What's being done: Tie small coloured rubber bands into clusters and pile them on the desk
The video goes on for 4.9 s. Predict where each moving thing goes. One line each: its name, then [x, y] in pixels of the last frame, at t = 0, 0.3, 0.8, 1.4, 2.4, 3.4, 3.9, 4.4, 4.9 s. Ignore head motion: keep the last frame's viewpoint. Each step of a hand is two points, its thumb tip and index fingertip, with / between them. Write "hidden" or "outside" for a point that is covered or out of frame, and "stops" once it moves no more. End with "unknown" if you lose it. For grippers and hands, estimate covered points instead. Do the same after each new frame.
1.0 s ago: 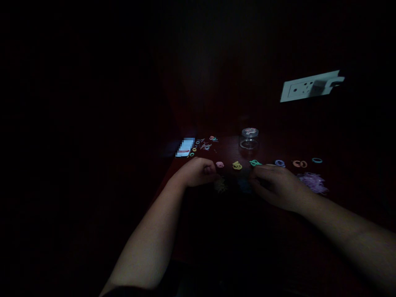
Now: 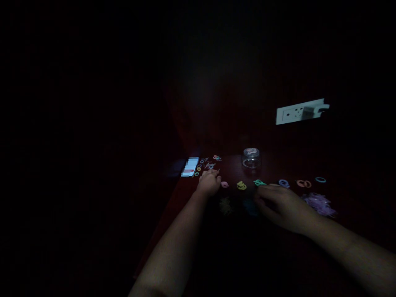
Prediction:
small pink rubber band: [219, 172] [237, 180] [251, 194] [250, 193] [250, 193] [250, 194] [250, 193] [251, 196] [251, 200]
left hand: [220, 176]/[220, 172] [233, 181]/[235, 181] [247, 197]/[247, 196] [246, 200]/[246, 199] [245, 198]/[247, 195] [244, 196]/[246, 193] [244, 198]/[245, 196] [246, 199]/[247, 197] [246, 201]/[248, 199]
right hand: [258, 201]/[260, 207] [258, 197]/[257, 200] [255, 200]/[253, 202] [255, 197]/[256, 202] [256, 198]/[253, 200] [256, 200]/[252, 197] [255, 200]/[255, 199] [258, 201]/[257, 203] [255, 204]/[254, 208]

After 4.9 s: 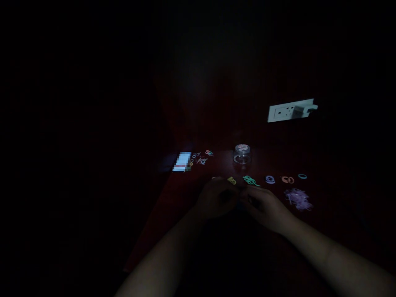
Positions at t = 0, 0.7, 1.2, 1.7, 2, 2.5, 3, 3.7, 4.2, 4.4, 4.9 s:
left hand: [236, 197]/[237, 196] [211, 190]/[211, 187] [209, 192]/[211, 188] [210, 195]/[211, 191] [210, 196]/[211, 191] [210, 195]/[211, 191] [211, 197]/[212, 191] [203, 183]/[204, 180] [205, 164]/[206, 159] [206, 160]/[206, 158] [206, 156]/[206, 157]
right hand: [244, 199]/[243, 203] [270, 177]/[268, 179] [272, 173]/[271, 176] [271, 174]/[272, 179] [271, 174]/[272, 179] [271, 175]/[272, 180] [269, 177]/[270, 182] [266, 178]/[269, 184] [263, 180]/[271, 189] [263, 180]/[268, 188] [263, 180]/[267, 188]

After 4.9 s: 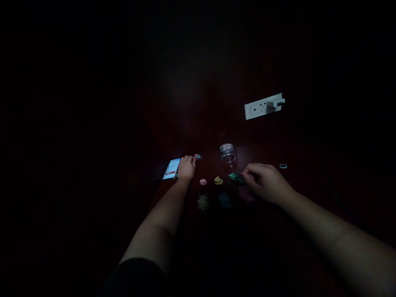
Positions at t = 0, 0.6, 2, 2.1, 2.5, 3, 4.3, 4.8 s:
small blue rubber band: hidden hidden hidden hidden hidden [191, 173] [224, 188] [228, 188]
left hand: [194, 160]/[195, 161] [189, 166]/[190, 167] [188, 176]/[192, 172] [189, 176]/[193, 172] [192, 173]/[192, 174] [191, 172]/[193, 171] [221, 189]/[222, 191] [223, 191]/[226, 189]
right hand: [243, 174]/[248, 182] [242, 175]/[248, 183] [255, 162]/[256, 168] [256, 161]/[257, 168] [259, 159]/[259, 166] [256, 162]/[257, 169] [229, 190]/[228, 190] [232, 191]/[233, 194]

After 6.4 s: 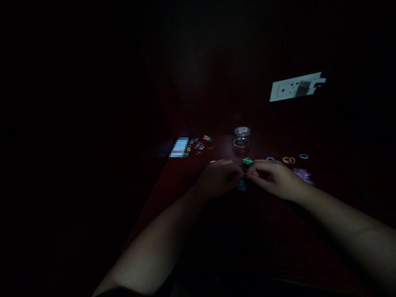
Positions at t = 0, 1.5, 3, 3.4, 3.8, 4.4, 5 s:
left hand: [242, 176]/[242, 176] [242, 176]/[241, 176] [240, 175]/[239, 177] [241, 178]/[241, 177] [240, 176]/[240, 176] [241, 178]/[242, 178] [227, 176]/[229, 176]

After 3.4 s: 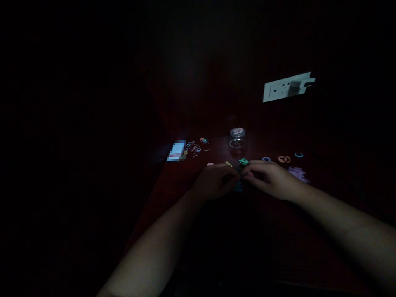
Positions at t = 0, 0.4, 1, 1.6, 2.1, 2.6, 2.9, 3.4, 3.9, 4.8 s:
thin pale yellow rubber band: hidden hidden hidden hidden hidden hidden hidden [197, 157] [197, 156] [241, 174]
left hand: [237, 179]/[238, 179] [236, 177]/[237, 177] [237, 179]/[239, 179] [224, 178]/[226, 178] [207, 179]/[210, 179] [189, 163]/[191, 157] [192, 163]/[195, 158] [194, 160]/[195, 159] [193, 158]/[196, 157] [236, 174]/[236, 173]
right hand: [245, 178]/[243, 178] [246, 178]/[247, 182] [246, 180]/[247, 183] [247, 182]/[249, 185] [246, 181]/[250, 184] [247, 179]/[251, 182] [247, 179]/[252, 182] [247, 178]/[251, 181] [247, 179]/[251, 182] [245, 179]/[247, 180]

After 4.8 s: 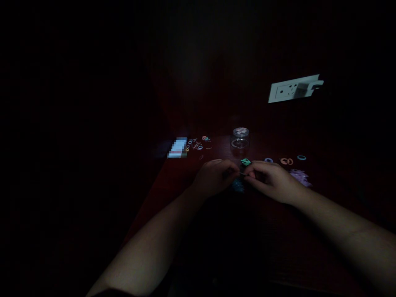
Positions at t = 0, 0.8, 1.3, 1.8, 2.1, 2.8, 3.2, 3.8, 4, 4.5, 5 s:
left hand: [237, 174]/[237, 172] [236, 177]/[237, 176] [236, 178]/[236, 178] stops

